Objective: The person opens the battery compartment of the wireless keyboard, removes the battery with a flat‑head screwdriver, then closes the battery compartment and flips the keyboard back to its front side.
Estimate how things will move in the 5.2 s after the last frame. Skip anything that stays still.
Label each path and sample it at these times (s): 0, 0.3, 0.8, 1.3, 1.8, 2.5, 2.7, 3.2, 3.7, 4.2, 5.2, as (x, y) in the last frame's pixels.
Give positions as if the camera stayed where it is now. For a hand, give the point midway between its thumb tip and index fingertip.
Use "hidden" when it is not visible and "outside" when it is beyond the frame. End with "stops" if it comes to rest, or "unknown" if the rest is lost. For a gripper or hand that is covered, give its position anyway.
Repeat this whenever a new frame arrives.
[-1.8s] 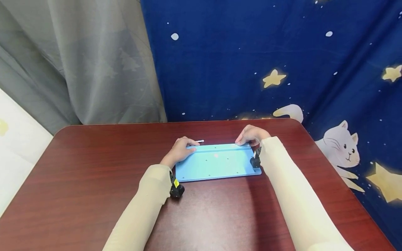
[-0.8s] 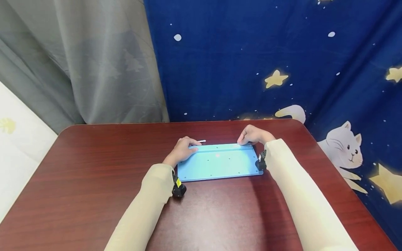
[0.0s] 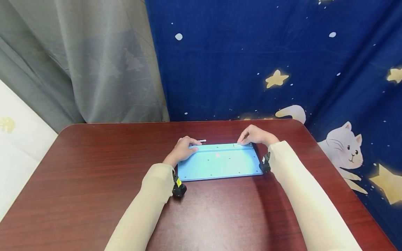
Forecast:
left hand: (196, 147) (196, 147) (196, 146) (196, 147) (195, 146) (183, 149) (180, 152) (178, 160) (178, 162) (180, 160) (179, 157)
right hand: (237, 144) (237, 144) (236, 144) (236, 144) (236, 143) (242, 147) (245, 150) (247, 156) stops

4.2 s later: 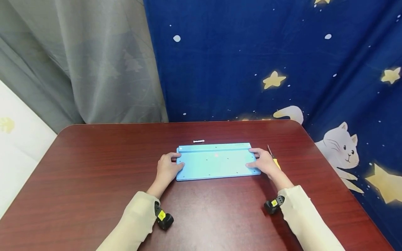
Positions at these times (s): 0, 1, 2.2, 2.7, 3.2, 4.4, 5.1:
light blue wireless keyboard: (217, 161) (216, 159) (216, 155) (215, 154) (214, 153) (212, 153) (213, 148)
left hand: (178, 160) (177, 158) (176, 152) (176, 150) (174, 149) (172, 149) (174, 139)
right hand: (245, 157) (246, 156) (246, 152) (244, 150) (242, 149) (229, 165) (223, 157)

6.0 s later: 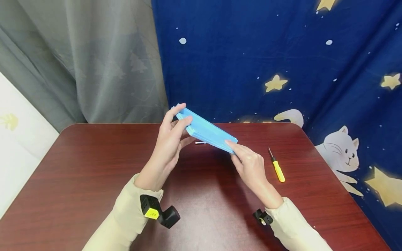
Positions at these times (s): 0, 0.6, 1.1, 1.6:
light blue wireless keyboard: (210, 132) (217, 125) (223, 124) (228, 123)
left hand: (183, 110) (194, 98) (201, 99) (213, 105)
right hand: (225, 148) (231, 141) (233, 141) (233, 138)

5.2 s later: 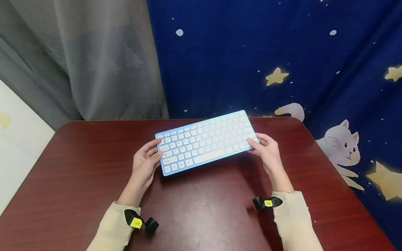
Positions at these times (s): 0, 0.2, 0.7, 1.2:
light blue wireless keyboard: hidden (207, 150) (212, 163) (212, 160)

